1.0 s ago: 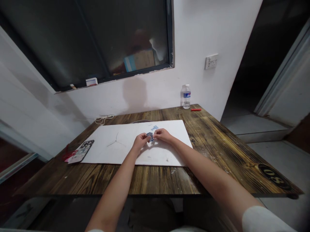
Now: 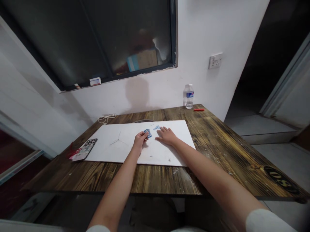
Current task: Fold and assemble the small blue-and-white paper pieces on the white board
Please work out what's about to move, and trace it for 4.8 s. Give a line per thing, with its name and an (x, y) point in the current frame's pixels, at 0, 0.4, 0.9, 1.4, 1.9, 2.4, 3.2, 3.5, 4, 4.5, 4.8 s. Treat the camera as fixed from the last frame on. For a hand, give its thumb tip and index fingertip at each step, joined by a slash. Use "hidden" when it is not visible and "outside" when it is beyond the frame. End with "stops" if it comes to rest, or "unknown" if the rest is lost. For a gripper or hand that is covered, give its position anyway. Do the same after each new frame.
small blue-and-white paper strip: (155, 129) (155, 129) (156, 130) (157, 132) (158, 134) (157, 135) (160, 135) stops

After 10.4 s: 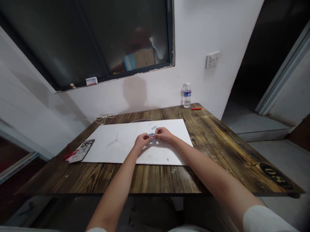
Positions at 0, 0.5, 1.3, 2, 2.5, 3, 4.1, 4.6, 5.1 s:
left hand: (154, 137)/(149, 139) (155, 138)/(150, 140) (151, 134)/(147, 138) stops
right hand: (151, 136)/(156, 136) (152, 136)/(157, 136) (152, 133)/(153, 134) stops

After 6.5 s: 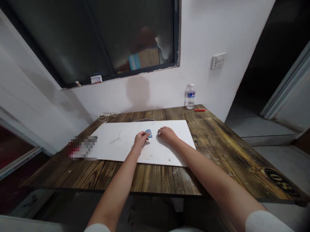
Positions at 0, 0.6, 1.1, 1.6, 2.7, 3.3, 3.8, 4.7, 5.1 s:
right hand: (159, 134)/(158, 134) (158, 137)/(160, 134) (159, 136)/(160, 135) (159, 136)/(160, 134) (159, 135)/(161, 134) (160, 135)/(159, 134) (157, 133)/(158, 133) (153, 136)/(156, 136) (153, 136)/(156, 136)

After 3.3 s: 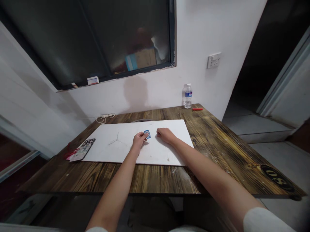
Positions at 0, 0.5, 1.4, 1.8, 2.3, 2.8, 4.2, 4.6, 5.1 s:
left hand: (149, 133)/(146, 137) (149, 133)/(145, 137) (152, 135)/(148, 138) (154, 136)/(149, 139) (154, 139)/(149, 140) (152, 136)/(150, 137) (147, 133)/(144, 135) stops
right hand: (158, 135)/(157, 134) (156, 133)/(156, 134) (152, 136)/(154, 137) (151, 137)/(154, 136) (153, 138)/(154, 137) (152, 136)/(155, 135) (154, 134)/(154, 133) (155, 133)/(154, 134) (154, 127)/(152, 125)

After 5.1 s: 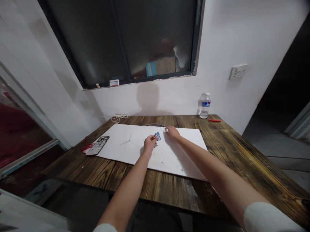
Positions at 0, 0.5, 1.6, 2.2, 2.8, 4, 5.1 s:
bunch of blue-and-white paper pieces: (157, 137) (157, 136) (157, 136) (158, 136) (158, 136) (169, 142) (166, 145)
left hand: (159, 136)/(157, 138) (159, 136)/(156, 137) (160, 136)/(157, 137) (160, 136)/(157, 138) (161, 137)/(158, 138) (170, 147)/(166, 147) (165, 145)/(166, 146)
right hand: (167, 132)/(165, 129) (164, 134)/(164, 135) (168, 146)/(169, 147) (169, 145)/(167, 145) (170, 145)/(168, 145) (168, 144)/(171, 143) (167, 147)/(169, 147)

